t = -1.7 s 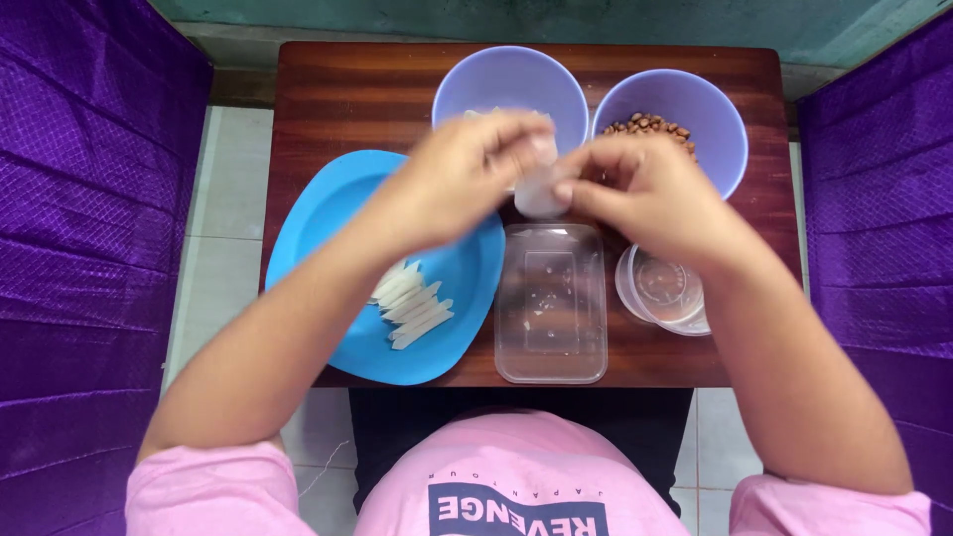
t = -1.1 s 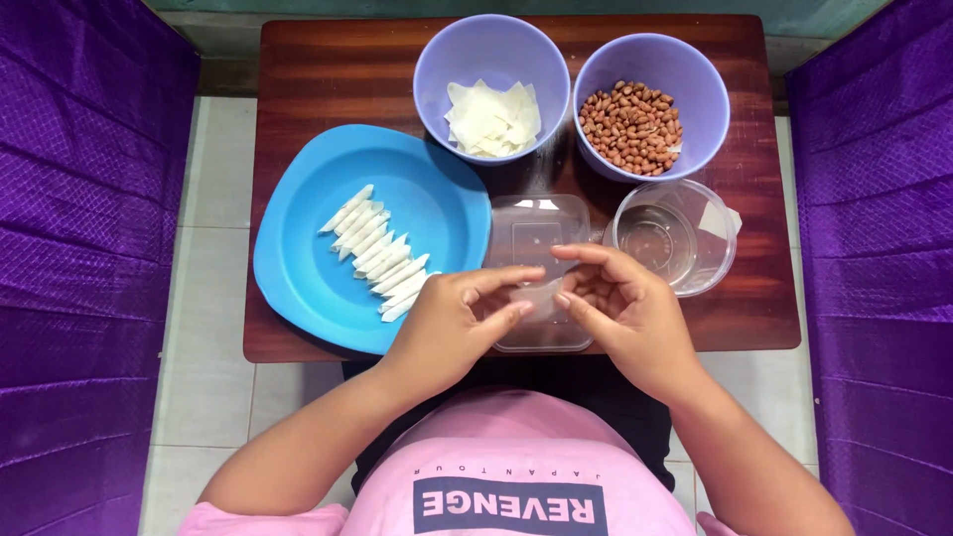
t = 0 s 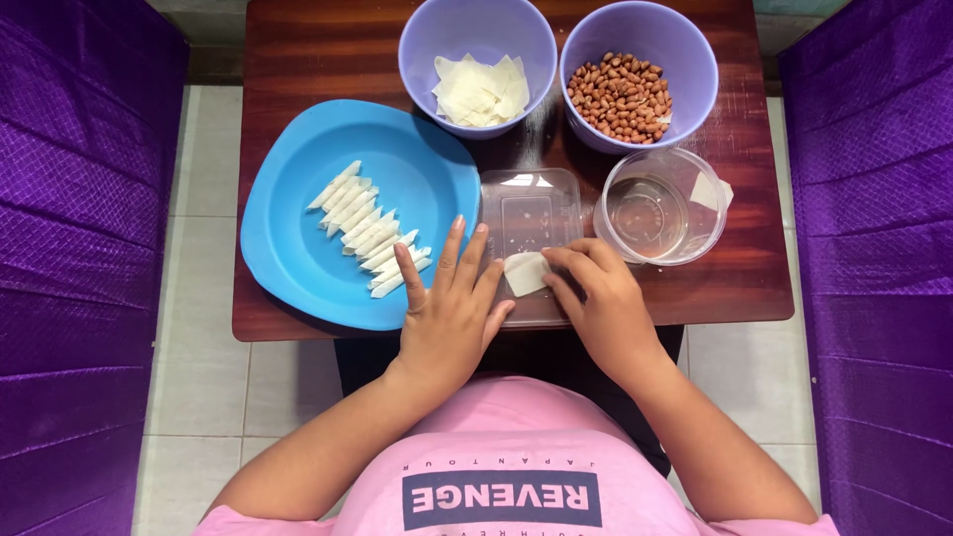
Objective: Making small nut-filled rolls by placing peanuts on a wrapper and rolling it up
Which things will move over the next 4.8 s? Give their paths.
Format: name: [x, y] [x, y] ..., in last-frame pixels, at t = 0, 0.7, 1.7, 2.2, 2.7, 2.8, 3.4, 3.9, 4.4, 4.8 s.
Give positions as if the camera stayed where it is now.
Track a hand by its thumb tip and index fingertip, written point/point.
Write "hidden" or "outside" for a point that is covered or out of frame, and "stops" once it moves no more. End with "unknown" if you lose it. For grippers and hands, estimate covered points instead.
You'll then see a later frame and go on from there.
small white square wrapper: [526, 272] [525, 263] [524, 252] stops
left hand: [514, 304]/[499, 264] [519, 307]/[515, 284] [524, 304]/[521, 276] [565, 247]/[563, 230] [591, 77]/[585, 98] [588, 75]/[583, 102] [593, 70]/[588, 92] [598, 61]/[598, 82] [591, 162]/[598, 144] [517, 271]/[520, 251]
right hand: [547, 275]/[543, 254] [537, 265]/[522, 252] [531, 284]/[525, 268] [593, 249]/[590, 229] [617, 106]/[597, 101] [620, 110]/[616, 106] [629, 120]/[624, 114] [625, 104]/[620, 100] [627, 200]/[624, 183] [545, 282]/[540, 268]

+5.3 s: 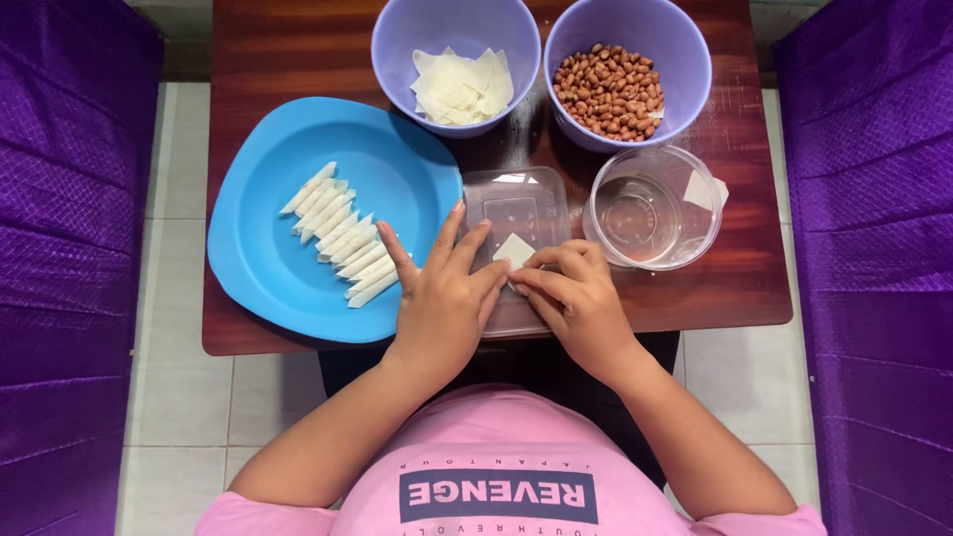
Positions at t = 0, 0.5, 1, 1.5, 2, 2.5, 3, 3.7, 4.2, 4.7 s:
left hand: [504, 276]/[504, 267] [519, 294]/[528, 257] [511, 286]/[522, 236] [509, 288]/[520, 241] [513, 286]/[527, 249] [515, 285]/[525, 250] [516, 285]/[523, 254] [517, 284]/[514, 277] [510, 283]/[511, 274] [512, 286]/[518, 266]

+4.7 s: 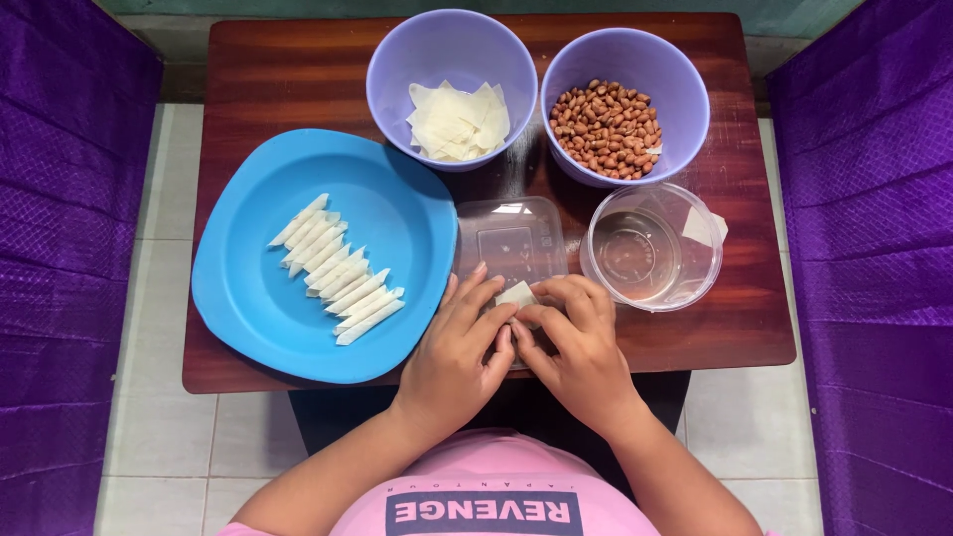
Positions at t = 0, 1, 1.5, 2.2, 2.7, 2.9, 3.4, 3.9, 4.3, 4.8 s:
small white square wrapper: [517, 298] [510, 301] [511, 303] [510, 298] [510, 309] [510, 308] [504, 312] [505, 304] [501, 311] [509, 312]
left hand: [508, 325]/[514, 306] [506, 330]/[505, 320] [508, 329]/[503, 317] [505, 325]/[504, 312] [507, 332]/[504, 324] [507, 330]/[504, 322] [506, 328]/[506, 303] [501, 324]/[502, 311] [504, 327]/[502, 296] [502, 329]/[503, 314]

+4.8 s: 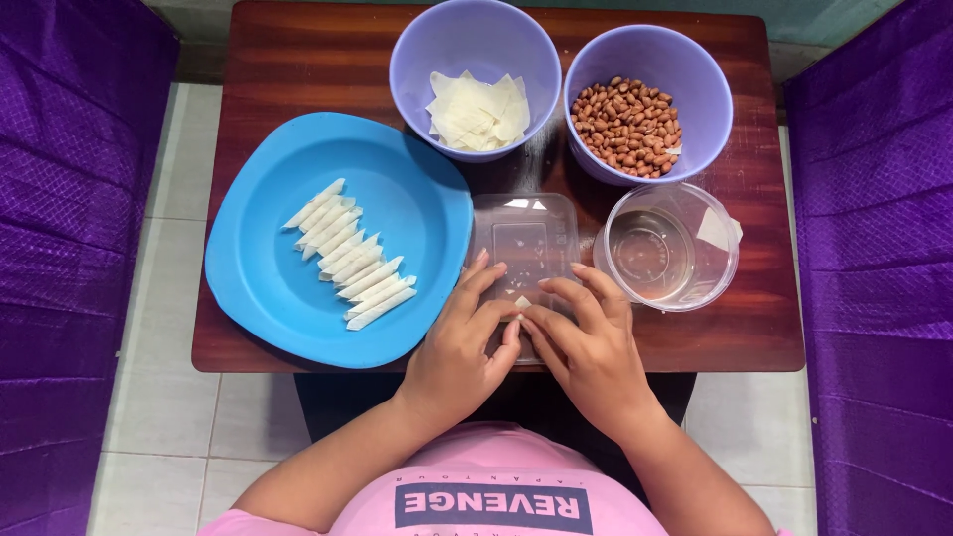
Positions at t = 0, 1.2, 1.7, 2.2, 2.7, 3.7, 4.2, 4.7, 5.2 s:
small white square wrapper: [521, 305] [516, 309] [528, 321] [517, 352] [480, 375] [245, 225] [271, 216] [277, 213] [281, 211]
left hand: [513, 322]/[516, 307] [516, 318]/[517, 302] [527, 328]/[532, 310] [514, 357]/[522, 348] [495, 383]/[497, 329] [288, 230]/[284, 228] [284, 202]/[282, 209] stops
right hand: [526, 322]/[525, 313] [529, 315]/[528, 304] [539, 324]/[534, 321] [533, 371]/[542, 339] [502, 378]/[502, 365] [296, 225]/[293, 222] [296, 189]/[296, 198] [307, 187]/[303, 197] [314, 188]/[310, 198]

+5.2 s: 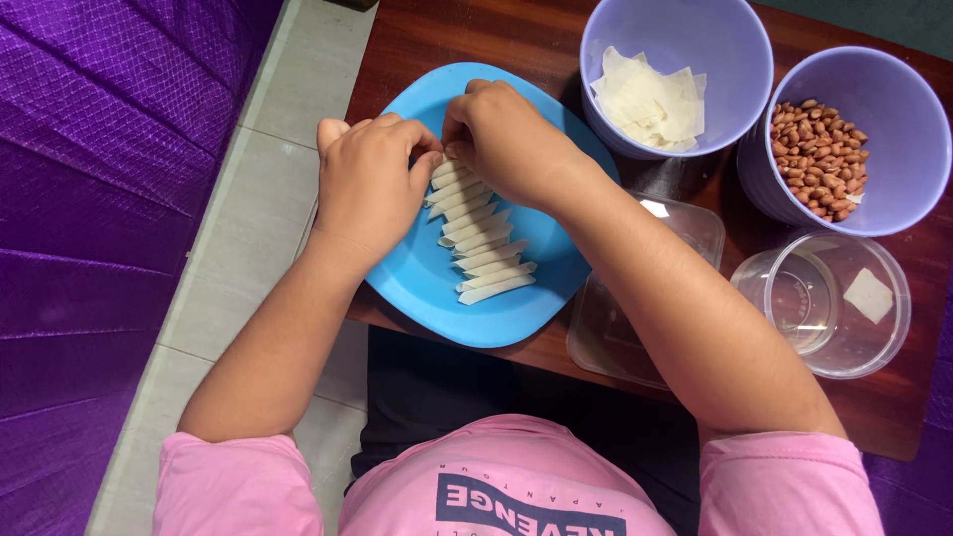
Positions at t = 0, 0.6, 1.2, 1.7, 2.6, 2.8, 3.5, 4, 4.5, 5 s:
small white square wrapper: hidden hidden hidden hidden [663, 79] [677, 55] [674, 358] [676, 336] [638, 332] [635, 333]
left hand: [435, 152]/[431, 163] [429, 148]/[432, 152] [540, 133]/[541, 112] [620, 84]/[620, 96] [673, 67]/[659, 73] [710, 33]/[692, 47] [713, 365]/[700, 369] [693, 351]/[701, 347] [629, 321]/[632, 340] [632, 319]/[649, 285]
right hand: [463, 143]/[454, 153] [457, 137]/[448, 146] [671, 116]/[644, 102] [704, 118]/[696, 125] [732, 75]/[694, 72] [734, 41]/[709, 48] [741, 369]/[714, 325] [742, 370]/[744, 346] [689, 367]/[686, 358] [691, 345]/[709, 305]

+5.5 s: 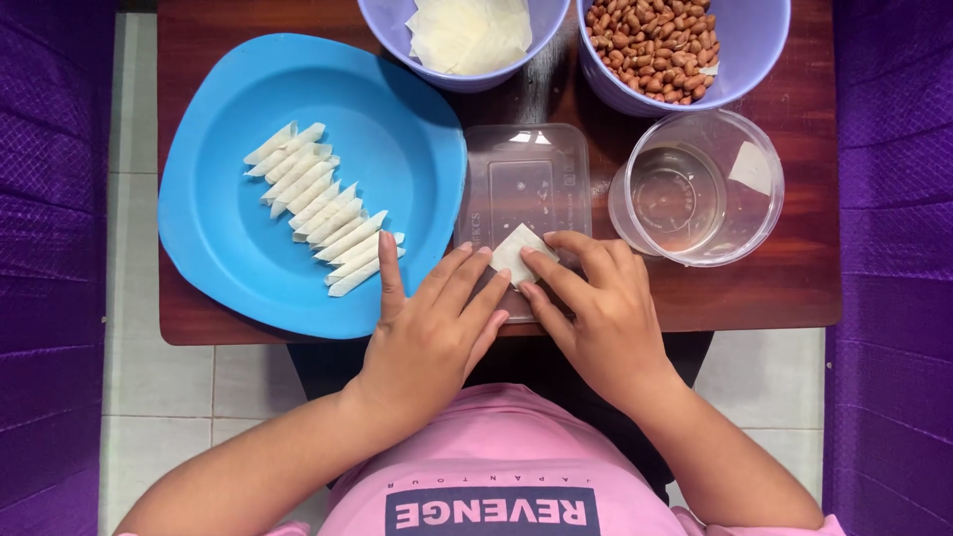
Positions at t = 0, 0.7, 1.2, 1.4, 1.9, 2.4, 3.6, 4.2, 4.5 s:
small white square wrapper: [521, 255] [526, 248] [518, 252] [518, 252] [518, 252] [518, 252] [525, 236] stops
left hand: [503, 310]/[506, 275] [526, 288]/[530, 253] [592, 13]/[604, 24] [620, 11]/[629, 27] [616, 18]/[624, 44] outside [525, 265]/[522, 237] [519, 259]/[524, 232] [518, 255]/[522, 231]
right hand: [528, 282]/[527, 251] [554, 302]/[546, 261] [685, 57]/[669, 25] [687, 53]/[656, 58] [665, 54]/[664, 53] [685, 20]/outside [536, 269]/[539, 262] [538, 263]/[539, 254] [541, 263]/[541, 251]

